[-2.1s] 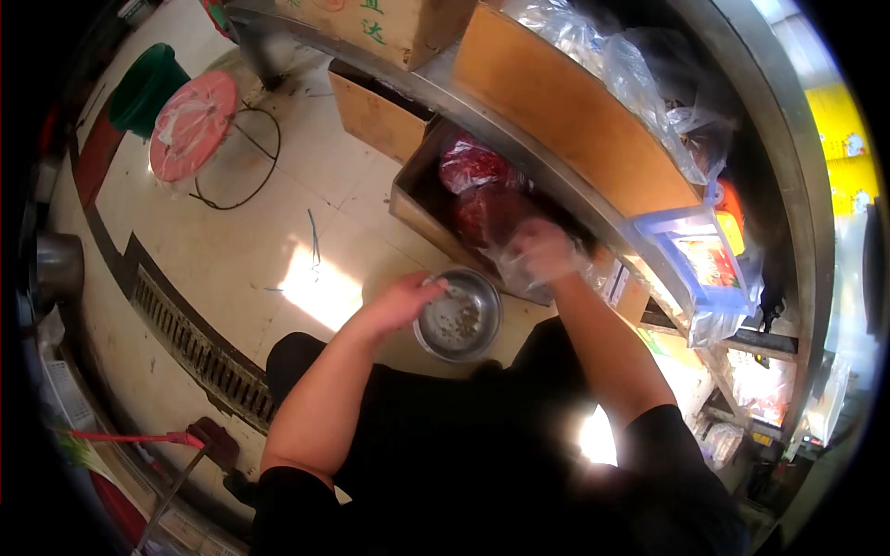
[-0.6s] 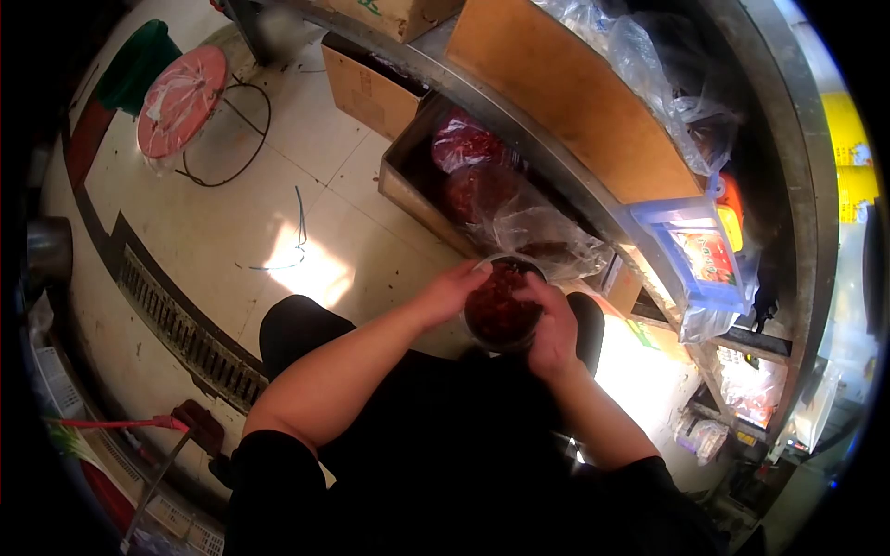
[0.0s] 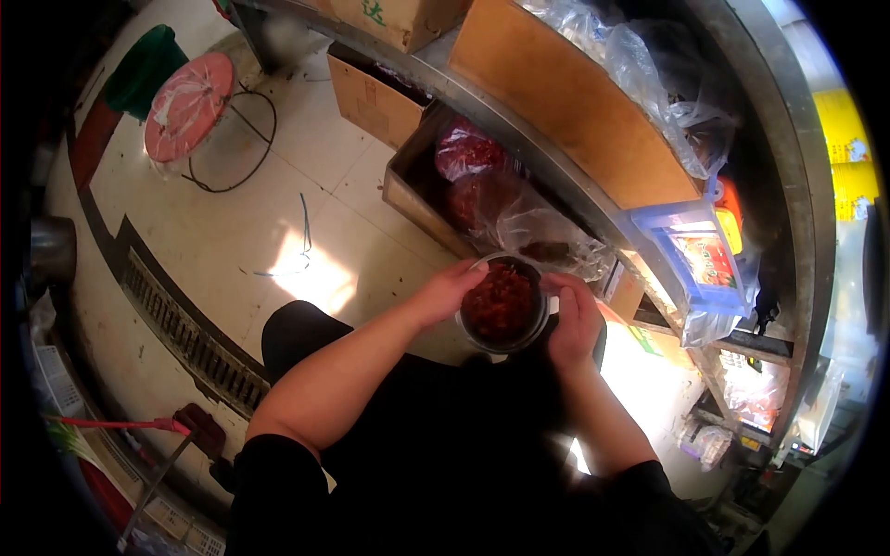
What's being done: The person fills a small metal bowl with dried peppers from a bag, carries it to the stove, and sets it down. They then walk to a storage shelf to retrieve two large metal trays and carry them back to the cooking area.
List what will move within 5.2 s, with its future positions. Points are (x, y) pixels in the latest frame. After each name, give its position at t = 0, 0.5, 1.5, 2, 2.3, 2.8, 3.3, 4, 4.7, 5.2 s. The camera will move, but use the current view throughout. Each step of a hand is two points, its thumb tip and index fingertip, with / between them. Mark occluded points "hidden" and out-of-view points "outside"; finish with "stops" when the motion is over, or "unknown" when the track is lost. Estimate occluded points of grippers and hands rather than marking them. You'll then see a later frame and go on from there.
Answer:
small metal bowl: (502, 302) (492, 300) (491, 304) (492, 302) (492, 302) (490, 300) (485, 300) (413, 254) (367, 313) hidden
clear plastic bag of dried chilies: (509, 220) (509, 220) (505, 218) (503, 217) (502, 218) (501, 215) (501, 215) (524, 208) hidden hidden
plain open cardboard box: (462, 202) (462, 202) (462, 202) (462, 202) (462, 202) (462, 202) (462, 202) (470, 186) (340, 35) (340, 35)
left hand: (490, 264)/(481, 265) (477, 261)/(472, 264) (485, 267)/(477, 269) (482, 266)/(478, 269) (485, 264)/(481, 267) (480, 263)/(479, 267) (479, 257)/(482, 261) (378, 213)/(391, 220) (315, 276)/(342, 276) unknown
right hand: (566, 291)/(555, 276) (560, 255)/(552, 246) (518, 231)/(518, 225) (515, 227)/(517, 220) (518, 239)/(522, 235) (560, 256)/(551, 271) (516, 297)/(496, 281) (481, 238)/(492, 233) (458, 164)/(464, 123) unknown

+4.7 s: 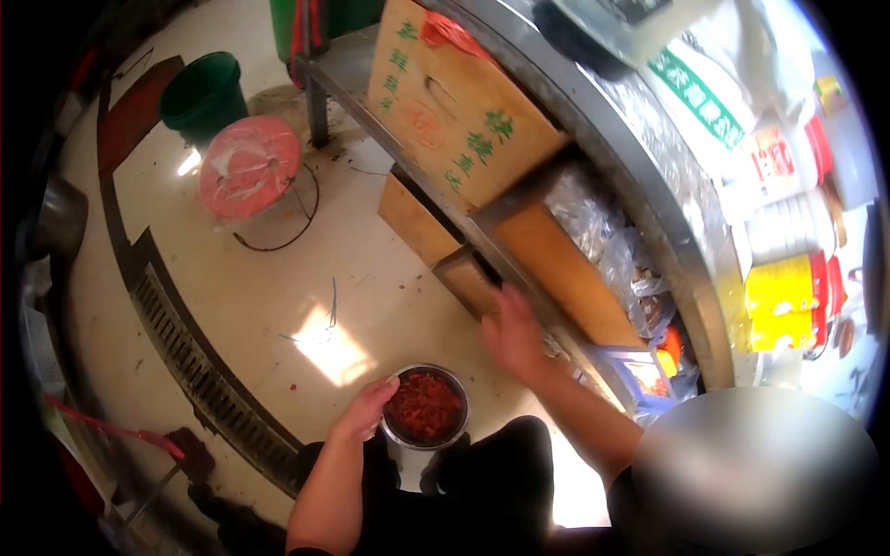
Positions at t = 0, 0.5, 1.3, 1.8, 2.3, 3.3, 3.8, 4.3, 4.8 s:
small metal bowl: (424, 407) (258, 509) hidden hidden hidden hidden outside hidden hidden
cardboard box with green lettering: (452, 111) (436, 120) (440, 141) (448, 145) (421, 140) (439, 91) stops
red plastic bag: (452, 35) (452, 35) (444, 34) (448, 60) (422, 86) (443, 34) stops
left hand: (393, 380)/(405, 379) (185, 468)/(216, 459) unknown
right hand: (495, 322)/(504, 295) (478, 97)/(510, 59) (471, 74)/(506, 58) (495, 94)/(494, 101) (397, 184)/(409, 198) (439, 90)/(450, 104) outside unknown

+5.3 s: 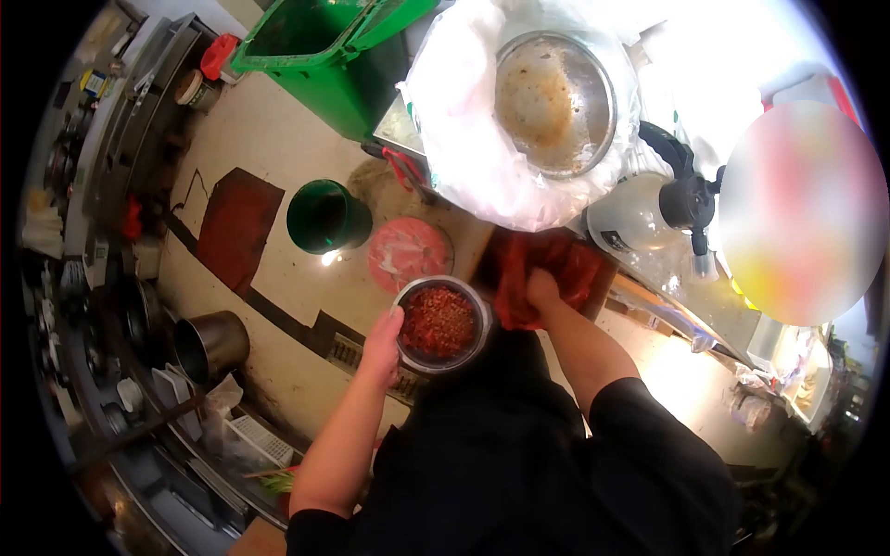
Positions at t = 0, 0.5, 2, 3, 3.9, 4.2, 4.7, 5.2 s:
small metal bowl: (439, 324) (457, 322) (687, 448) (747, 485) (781, 471) (788, 470) stops
left hand: (397, 310)/(410, 305) (418, 307)/(431, 301) (689, 424)/(683, 420) (763, 469)/(757, 473) (787, 464)/(785, 461) (793, 464)/(793, 462) (792, 473)/(793, 472) (796, 469)/(796, 468)
right hand: (532, 276)/(531, 276) (557, 262)/(551, 260) (710, 462)/(715, 453) (742, 501)/(741, 501) (777, 482)/(776, 482) (781, 483)/(780, 482) (776, 494)/(776, 494) (783, 489)/(783, 488)

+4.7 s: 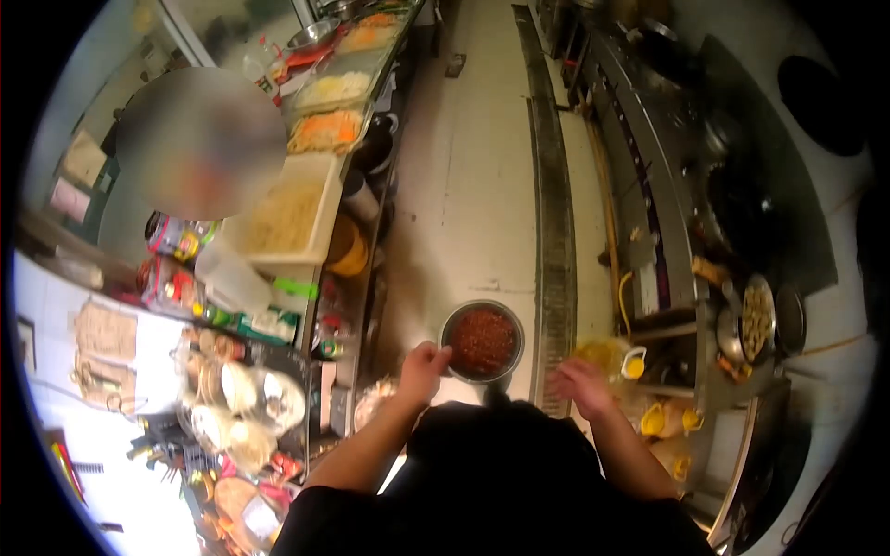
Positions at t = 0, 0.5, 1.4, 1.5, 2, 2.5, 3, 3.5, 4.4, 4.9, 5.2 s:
small metal bowl: (481, 341) (485, 144) (448, 29) (450, 26) (522, 9) (588, 9) (596, 18) stops
left hand: (448, 350)/(441, 363) (463, 141)/(458, 149) (444, 31)/(443, 32) (445, 27)/(444, 27) (512, 3)/(507, 3) outside/(538, 1) outside (626, 23)/(626, 29) (642, 35)/(643, 37) (644, 32)/(641, 38) (618, 38)/(614, 40)
right hand: (566, 363)/(563, 364) (550, 156)/(549, 160) (528, 31)/(527, 33) (522, 29)/(522, 31) (531, 8)/(529, 13) (590, 8)/(590, 10) (599, 18)/(597, 21) (619, 41)/(620, 45) (636, 63)/(640, 68) (594, 72)/(594, 77) (613, 97)/(614, 102)

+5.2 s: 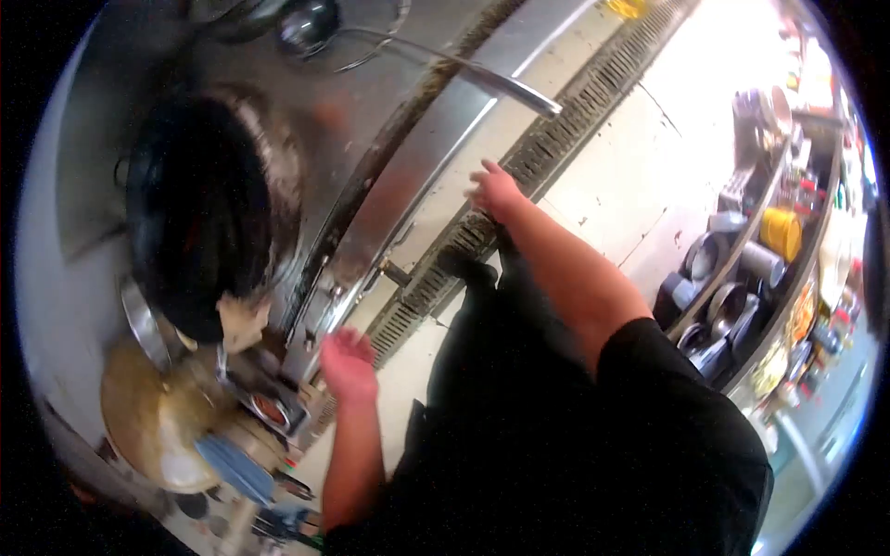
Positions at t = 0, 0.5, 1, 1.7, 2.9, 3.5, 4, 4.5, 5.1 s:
large black wok: (197, 215) (197, 215) (197, 215) (197, 215) (197, 215) (197, 215) (186, 245) (301, 140) (372, 41)
beige rag: (242, 321) (242, 321) (242, 321) (242, 321) (242, 321) (242, 321) (252, 358) (345, 363) (468, 192)
long metal ladle: (417, 53) (417, 53) (417, 53) (417, 53) (417, 53) (399, 45) (381, 2) outside outside
left hand: (323, 336)/(343, 333) (400, 308)/(404, 309) (377, 279)/(383, 274) (370, 288)/(373, 284) (379, 269)/(387, 265) (250, 365)/(272, 340) (230, 375)/(228, 368) (308, 358)/(303, 347) (440, 194)/(431, 191)
right hand: (476, 176)/(474, 170) (472, 156)/(472, 146) (437, 190)/(432, 171) (437, 183)/(436, 170) (472, 136)/(468, 126) (527, 68)/(505, 103) (515, 102)/(521, 79) (624, 68)/(633, 55) (641, 162)/(637, 147)

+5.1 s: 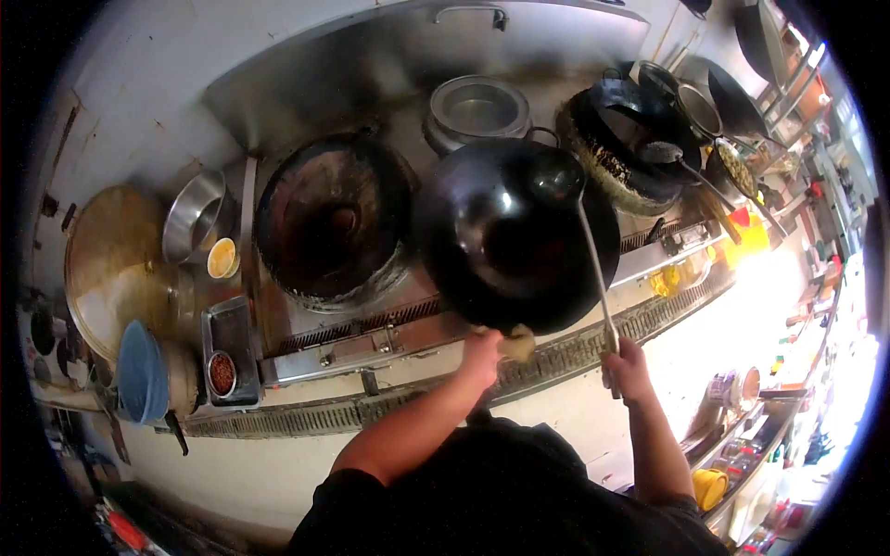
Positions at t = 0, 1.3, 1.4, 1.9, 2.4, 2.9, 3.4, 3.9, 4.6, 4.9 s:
long metal ladle: (592, 261) (511, 258) stops
left hand: (496, 338)/(491, 333) (343, 466)/(342, 466) (332, 460)/(332, 459) (425, 554)/(430, 555) outside outside outside outside outside (429, 535)/(431, 524)
right hand: (606, 357)/(607, 352) (449, 366)/(448, 336) (417, 372)/(411, 350) (352, 434)/(339, 425) (348, 524)/(340, 516) (325, 514)/(323, 503) (264, 508)/(264, 502) (290, 543)/(292, 544) outside outside

